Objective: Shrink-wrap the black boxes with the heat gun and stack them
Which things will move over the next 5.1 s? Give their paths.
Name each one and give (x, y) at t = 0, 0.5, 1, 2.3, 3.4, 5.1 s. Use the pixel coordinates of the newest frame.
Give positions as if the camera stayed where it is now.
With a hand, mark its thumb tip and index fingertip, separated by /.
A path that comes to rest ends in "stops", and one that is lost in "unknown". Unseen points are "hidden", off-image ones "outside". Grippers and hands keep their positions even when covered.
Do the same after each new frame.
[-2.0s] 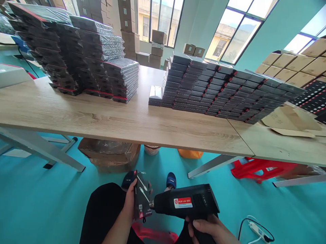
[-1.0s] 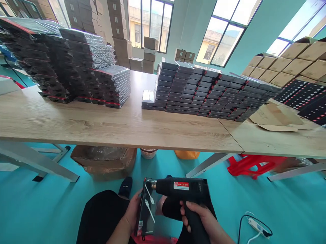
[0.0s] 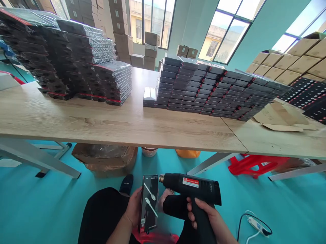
black heat gun: (195, 190) (182, 190) (182, 191) (177, 215) (171, 221) (179, 198)
black cable box in shrink film: (149, 203) (148, 206) (149, 202) (145, 200) (142, 190) (139, 191)
left hand: (147, 185)/(154, 186) (148, 186)/(153, 191) (144, 185)/(149, 185) (142, 186)/(147, 183) (132, 185)/(137, 177) (131, 185)/(137, 181)
right hand: (193, 196)/(187, 200) (183, 199)/(177, 202) (175, 213)/(174, 217) (186, 236)/(181, 230) outside/(160, 225) (175, 215)/(173, 217)

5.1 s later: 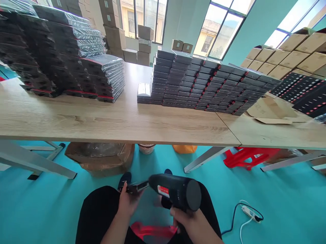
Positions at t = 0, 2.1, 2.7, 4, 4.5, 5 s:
black heat gun: (176, 192) (186, 197) (181, 178) (193, 187) (188, 183) (161, 210)
black cable box in shrink film: (137, 188) (145, 196) (147, 201) (140, 200) stops
left hand: (129, 183)/(135, 179) (142, 192)/(141, 190) (147, 190)/(147, 186) (139, 183)/(150, 181) (142, 185)/(145, 184) (139, 186)/(139, 180)
right hand: (173, 209)/(171, 210) (185, 211)/(179, 210) (178, 192)/(176, 199) (193, 192)/(187, 197) (188, 193)/(182, 197) (172, 227)/(173, 226)

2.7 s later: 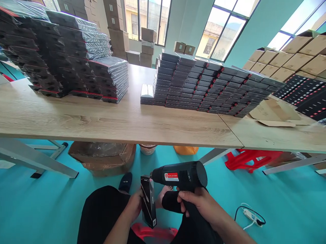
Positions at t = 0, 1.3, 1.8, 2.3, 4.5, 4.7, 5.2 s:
black heat gun: (183, 179) (195, 187) (190, 183) (164, 210) (196, 193) (195, 200) (187, 209)
black cable box in shrink film: (148, 201) (142, 200) (143, 201) (143, 199) (138, 191) stops
left hand: (148, 191)/(149, 186) (141, 183)/(151, 181) (143, 185)/(146, 184) (140, 186)/(141, 180) (134, 190)/(136, 182) (135, 191)/(136, 184) (136, 191)/(135, 187)
right hand: (180, 193)/(178, 199) (195, 193)/(188, 197) (190, 194)/(184, 198) (174, 227)/(175, 226) (195, 202)/(191, 205) (197, 215)/(192, 216) (188, 223)/(187, 229)

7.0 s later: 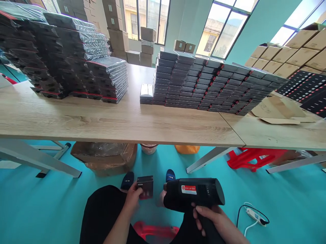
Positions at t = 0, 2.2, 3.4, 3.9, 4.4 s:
black heat gun: (197, 195) (199, 181) (190, 176) (187, 175) (176, 195)
black cable box in shrink film: (145, 188) (151, 191) (151, 185) (146, 190) hidden
left hand: (142, 190)/(143, 184) (150, 191)/(151, 183) (148, 188)/(150, 181) (145, 187)/(144, 181) unknown
right hand: (195, 206)/(192, 208) (197, 190)/(195, 194) (182, 188)/(183, 194) (184, 187)/(182, 189) (178, 215)/(178, 216)

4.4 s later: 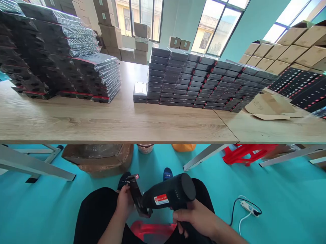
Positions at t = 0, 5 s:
black heat gun: (172, 195) (167, 190)
right hand: (174, 216)/(174, 216) (173, 208)/(169, 209)

